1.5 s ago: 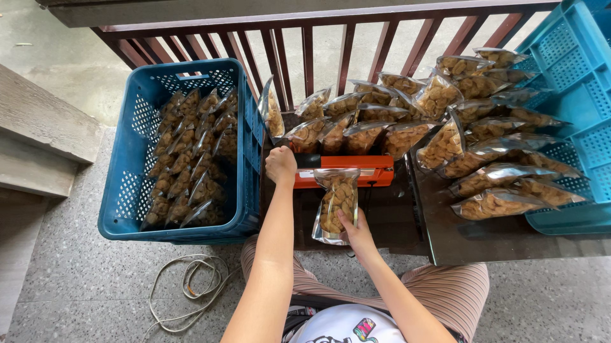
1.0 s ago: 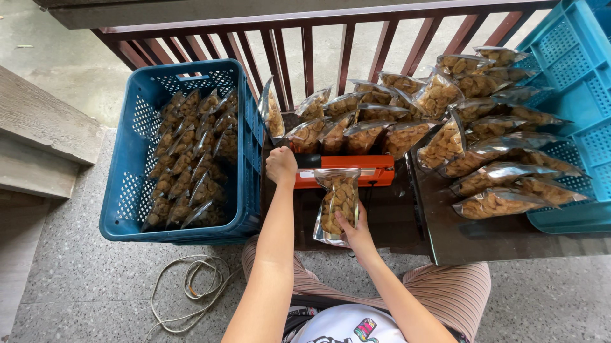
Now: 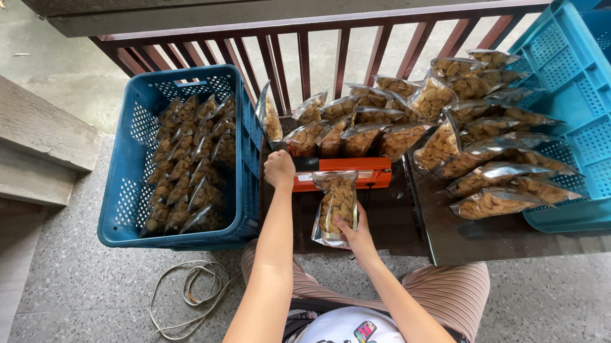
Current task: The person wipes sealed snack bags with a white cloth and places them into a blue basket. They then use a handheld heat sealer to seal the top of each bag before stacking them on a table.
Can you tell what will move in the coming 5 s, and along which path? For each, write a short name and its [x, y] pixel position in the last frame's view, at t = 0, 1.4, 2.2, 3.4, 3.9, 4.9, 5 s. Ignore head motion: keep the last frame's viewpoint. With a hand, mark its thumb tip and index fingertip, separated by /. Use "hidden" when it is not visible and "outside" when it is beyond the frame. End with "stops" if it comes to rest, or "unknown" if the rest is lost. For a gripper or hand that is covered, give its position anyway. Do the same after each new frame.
clear snack bag: [336, 209] [321, 243] [224, 176] [199, 201] stops
clear snack bag: [269, 116] [269, 116] [269, 116] [254, 140] [329, 226] [333, 214] [334, 215]
left hand: [278, 152]/[282, 157] [279, 203]/[283, 195] [226, 163]/[219, 158] [236, 133]/[236, 125] [304, 165]/[298, 159] [293, 162]/[288, 163] [292, 164]/[288, 162]
right hand: [336, 218]/[355, 202] [340, 274]/[340, 227] [356, 219]/[360, 195] [345, 248]/[344, 229] [337, 241]/[340, 222] [340, 218]/[341, 208] [340, 218]/[341, 209]

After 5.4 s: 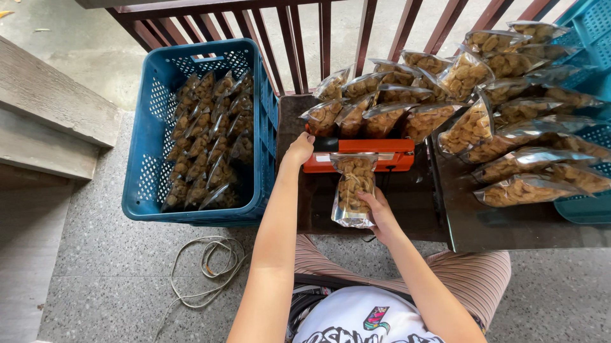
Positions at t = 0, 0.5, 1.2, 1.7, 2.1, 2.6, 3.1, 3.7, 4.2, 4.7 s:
clear snack bag: [354, 190] [353, 190] [353, 191] [354, 191] [354, 190] [348, 193] [260, 169] [253, 141] [249, 149] [241, 164]
clear snack bag: [322, 116] [322, 116] [322, 116] [322, 116] [322, 116] [322, 116] [322, 116] [322, 116] [322, 116] [333, 97]
orange heat sealer: [359, 154] [357, 154] [357, 153] [357, 154] [358, 154] [365, 141] stops
left hand: [312, 137]/[309, 136] [311, 138]/[309, 139] [311, 136]/[309, 135] [311, 137]/[312, 134] [311, 136]/[313, 134] [317, 140]/[306, 131] [252, 169]/[244, 152] [258, 144]/[258, 142] [260, 132]/[258, 126] [324, 101]/[320, 88]
right hand: [361, 194]/[361, 186] [360, 194]/[362, 185] [360, 194]/[363, 185] [361, 192]/[362, 184] [361, 191]/[363, 184] [363, 206]/[362, 190] [339, 193]/[331, 153] [421, 105]/[420, 84] [441, 91]/[442, 87] [393, 123]/[392, 110]

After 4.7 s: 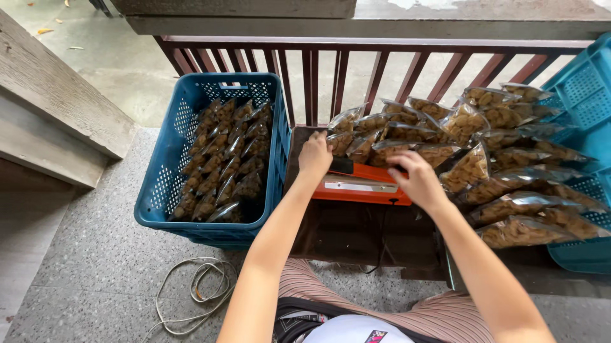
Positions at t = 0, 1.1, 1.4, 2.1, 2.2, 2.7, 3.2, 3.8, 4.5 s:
clear snack bag: [339, 143] [363, 227] [358, 228] stops
left hand: [329, 144]/[326, 133] [330, 169]/[318, 165] [324, 176]/[315, 169] [317, 179]/[308, 182] [317, 179]/[308, 182] [316, 181]/[308, 183] [313, 183]/[309, 183] [312, 183]/[309, 183] [320, 170]/[309, 178]
right hand: [391, 172]/[390, 160] [368, 235]/[367, 226] [363, 232]/[364, 224] [363, 229]/[364, 222] [363, 230]/[364, 222] [364, 229]/[362, 223] stops

